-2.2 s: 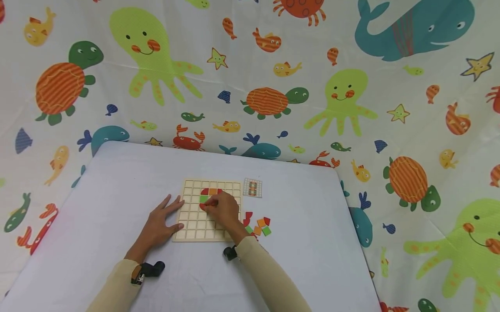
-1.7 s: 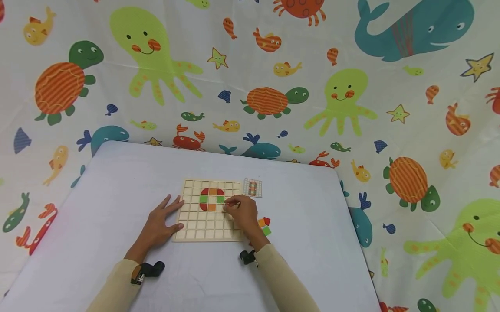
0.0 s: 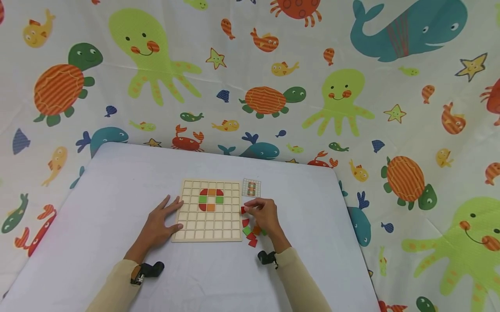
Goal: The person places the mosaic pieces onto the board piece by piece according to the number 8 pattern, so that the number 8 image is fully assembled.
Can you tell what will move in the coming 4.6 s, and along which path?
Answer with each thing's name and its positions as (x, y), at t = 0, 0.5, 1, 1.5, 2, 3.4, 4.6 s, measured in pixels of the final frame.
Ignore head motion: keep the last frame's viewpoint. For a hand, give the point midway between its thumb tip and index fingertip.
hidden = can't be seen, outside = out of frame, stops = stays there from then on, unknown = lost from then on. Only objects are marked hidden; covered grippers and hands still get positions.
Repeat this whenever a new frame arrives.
red quarter-circle tile: (244, 210) (225, 207) (220, 208) stops
right hand: (240, 207) (221, 204) (215, 205) (213, 206) (217, 204) (241, 223) (244, 217)

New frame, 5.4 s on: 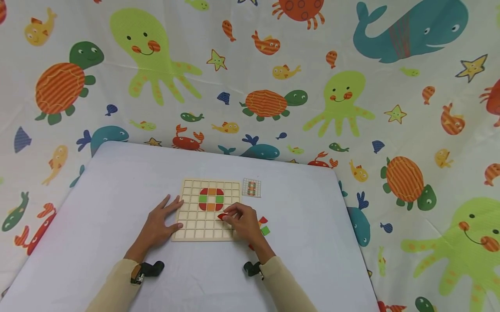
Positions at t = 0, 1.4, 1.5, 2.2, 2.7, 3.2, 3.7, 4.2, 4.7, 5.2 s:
red quarter-circle tile: (222, 217) (200, 216) stops
orange square tile: (257, 224) (257, 224) (257, 224) (257, 224) (257, 224) (257, 224) (253, 223) (245, 218) (228, 216) (212, 216)
right hand: (218, 216) (197, 215) (196, 215) (222, 215) (250, 221) (252, 224) (249, 224) (242, 218) (225, 215) (209, 215)

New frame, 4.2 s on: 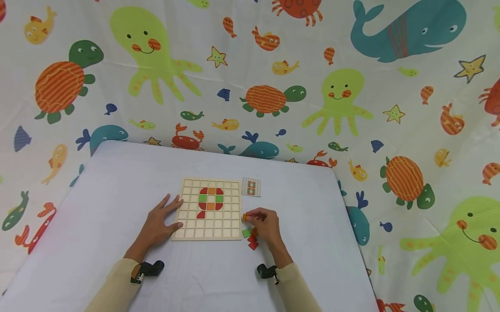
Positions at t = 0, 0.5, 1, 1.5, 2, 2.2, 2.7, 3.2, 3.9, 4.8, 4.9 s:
orange square tile: (245, 218) (228, 215) (212, 215) stops
red quarter-circle tile: (261, 218) (261, 218) (261, 218) (261, 218) (261, 218) (261, 218) (261, 218) (262, 217) (263, 215) (248, 211) (242, 210)
right hand: (242, 217) (225, 214) (209, 214) (206, 212) (205, 213) (205, 213) (220, 210) (252, 214) (255, 218) (243, 210) (237, 209)

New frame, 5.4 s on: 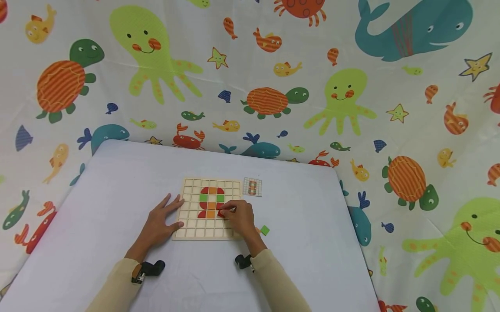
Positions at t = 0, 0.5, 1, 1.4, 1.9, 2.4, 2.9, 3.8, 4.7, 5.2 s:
green square tile: (248, 233) (248, 233) (248, 233) (248, 233) (248, 233) (248, 233) (247, 232) (233, 221) (202, 222) (200, 223)
right hand: (216, 210) (212, 214) (214, 214) (222, 212) (247, 213) (246, 229) (245, 232) (231, 220) (200, 220) (198, 221)

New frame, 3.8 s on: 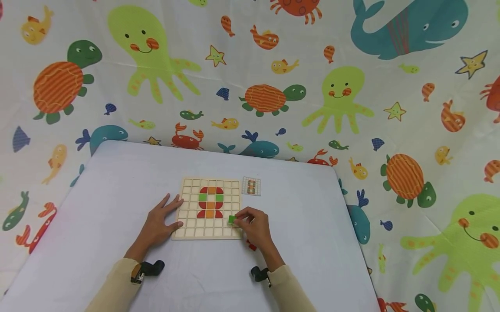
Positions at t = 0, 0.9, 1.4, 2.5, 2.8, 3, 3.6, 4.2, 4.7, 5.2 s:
green square tile: (232, 220) (201, 221) stops
green square tile: (264, 228) (264, 228) (264, 228) (264, 228) (264, 228) (264, 227) (259, 224) (234, 219) (219, 221) (217, 223)
right hand: (230, 220) (199, 220) (197, 221) (245, 221) (261, 227) (262, 230) (257, 223) (232, 219) (216, 220) (214, 221)

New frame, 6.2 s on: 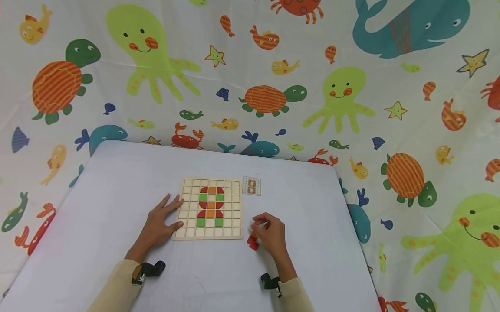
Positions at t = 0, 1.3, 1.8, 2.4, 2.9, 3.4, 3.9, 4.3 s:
orange square tile: hidden (250, 231) (224, 231) (209, 231) stops
right hand: (247, 223) (246, 231) (220, 230) (205, 229) (206, 229) (238, 234) (245, 243) (240, 237)

